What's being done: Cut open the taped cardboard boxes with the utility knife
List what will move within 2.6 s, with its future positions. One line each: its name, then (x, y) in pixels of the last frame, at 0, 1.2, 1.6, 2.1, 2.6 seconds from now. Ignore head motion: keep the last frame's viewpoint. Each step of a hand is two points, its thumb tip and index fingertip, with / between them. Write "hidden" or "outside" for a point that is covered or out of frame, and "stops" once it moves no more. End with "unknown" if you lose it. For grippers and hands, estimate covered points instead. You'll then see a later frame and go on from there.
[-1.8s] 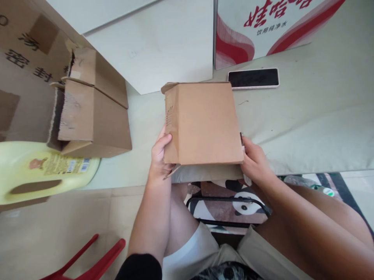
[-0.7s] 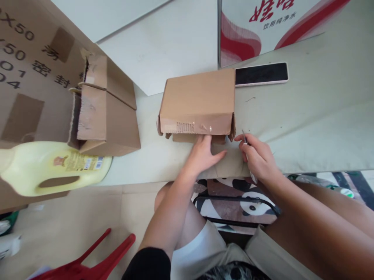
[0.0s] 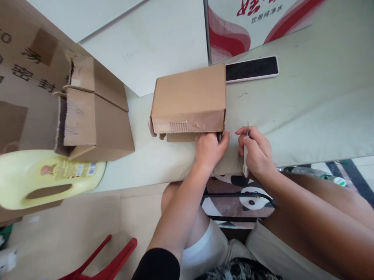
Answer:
small brown taped cardboard box: (189, 103) (191, 113) (166, 120) (153, 121) (125, 103)
white utility knife: (246, 154) (251, 152) (247, 154) (202, 149) (142, 121)
left hand: (230, 132)/(225, 138) (181, 135)/(180, 123) (165, 134)/(163, 122) (157, 133)/(154, 121) (151, 137)/(145, 120)
right hand: (243, 139)/(237, 136) (249, 134)/(248, 132) (240, 136)/(243, 134) (186, 131)/(193, 122) (127, 114)/(126, 104)

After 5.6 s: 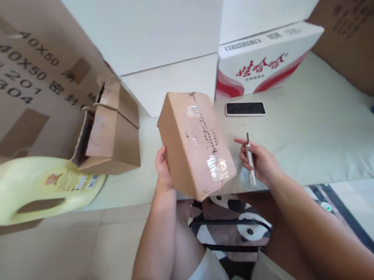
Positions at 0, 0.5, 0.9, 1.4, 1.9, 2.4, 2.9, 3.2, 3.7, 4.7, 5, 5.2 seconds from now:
small brown taped cardboard box: (195, 145) (208, 156) (209, 155) (206, 153) (190, 138) (191, 137) (197, 140) (195, 138) (196, 139) (206, 141) stops
white utility knife: (250, 161) (294, 145) (310, 139) (281, 153) (267, 161) (258, 165) (257, 165) (261, 163) (256, 167) (251, 170) (256, 170) (252, 172)
left hand: (165, 145)/(177, 141) (184, 156)/(189, 147) (190, 161)/(188, 150) (191, 164)/(186, 150) (169, 155)/(177, 143) (174, 152)/(180, 143) (179, 152)/(183, 147) (175, 152)/(182, 142) (173, 153)/(180, 143) (190, 154)/(188, 143) (188, 153)/(187, 142) (191, 154)/(190, 145)
right hand: (244, 146)/(235, 140) (276, 144)/(266, 135) (296, 142)/(272, 143) (265, 156)/(268, 171) (260, 163)/(251, 171) (253, 168)/(239, 175) (253, 168)/(241, 176) (256, 167)/(243, 175) (252, 169)/(247, 181) (249, 172)/(244, 179) (252, 172)/(250, 182) (248, 174)/(249, 184)

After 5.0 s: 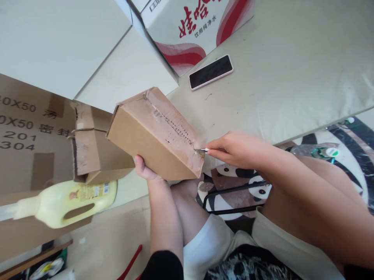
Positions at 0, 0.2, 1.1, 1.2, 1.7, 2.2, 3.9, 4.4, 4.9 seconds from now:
small brown taped cardboard box: (157, 135) (160, 136) (155, 137) (159, 138) (147, 134) (158, 132) (204, 112) (191, 123) (168, 114)
white utility knife: (206, 151) (205, 154) (209, 152) (206, 155) (215, 156) (238, 132) stops
left hand: (135, 157)/(142, 143) (140, 156)/(148, 144) (135, 157)/(142, 144) (139, 156)/(145, 143) (132, 155)/(139, 142) (134, 150)/(148, 142) (146, 139)/(153, 134) unknown
right hand: (209, 152)/(213, 161) (208, 154)/(214, 162) (212, 154)/(220, 162) (208, 156)/(216, 164) (217, 155)/(224, 163) (207, 152)/(199, 143) (261, 100)/(238, 99) (227, 106)/(220, 111) (215, 125)/(217, 115)

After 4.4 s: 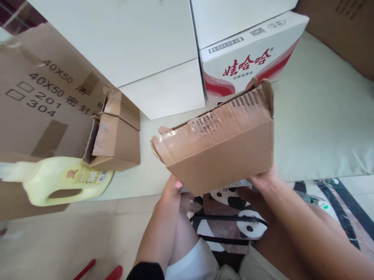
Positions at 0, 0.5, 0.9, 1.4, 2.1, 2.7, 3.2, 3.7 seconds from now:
small brown taped cardboard box: (217, 140) (196, 126) (211, 139) (214, 138) (235, 141) (212, 146) (360, 120) (279, 59)
right hand: (254, 136)/(248, 139) (241, 148)/(242, 141) (238, 153)/(245, 132) (258, 141)/(259, 136) (211, 177)/(212, 178) (261, 146)/(269, 136) outside (307, 75)/(310, 70)

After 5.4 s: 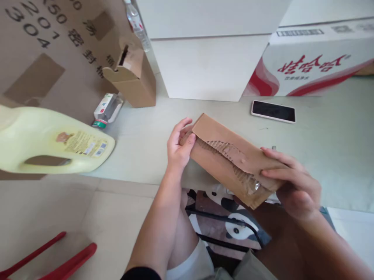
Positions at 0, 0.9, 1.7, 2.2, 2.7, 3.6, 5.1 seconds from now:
white utility knife: (275, 150) (275, 150) (278, 165) outside (319, 216) hidden (287, 173)
brown cardboard box with torn taped seam: (233, 161) (235, 127) (229, 151) (234, 149) (238, 149) (236, 151) (242, 138)
left hand: (195, 133)/(192, 121) (211, 133)/(223, 147) (226, 154)/(228, 143) (228, 152)/(230, 143) (232, 153)/(233, 142) (226, 150)/(229, 141) unknown
right hand: (287, 191)/(265, 177) (276, 185)/(277, 151) (272, 160)/(276, 150) (338, 165)/(329, 156) (276, 181)/(269, 176) unknown

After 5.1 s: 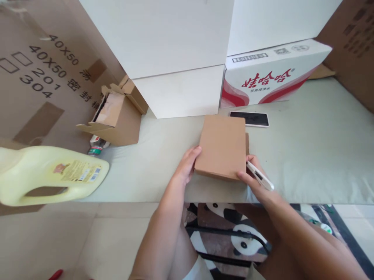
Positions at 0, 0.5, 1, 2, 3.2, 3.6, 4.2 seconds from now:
white utility knife: (259, 176) (264, 178) (268, 166) (274, 171) (281, 164) (289, 164) (299, 164)
brown cardboard box with torn taped seam: (223, 147) (224, 145) (222, 141) (218, 147) (232, 184) (225, 171) (218, 156)
right hand: (236, 170)/(243, 163) (240, 176)/(240, 164) (247, 161)/(255, 157) (255, 159)/(262, 157) (265, 153)/(266, 147) unknown

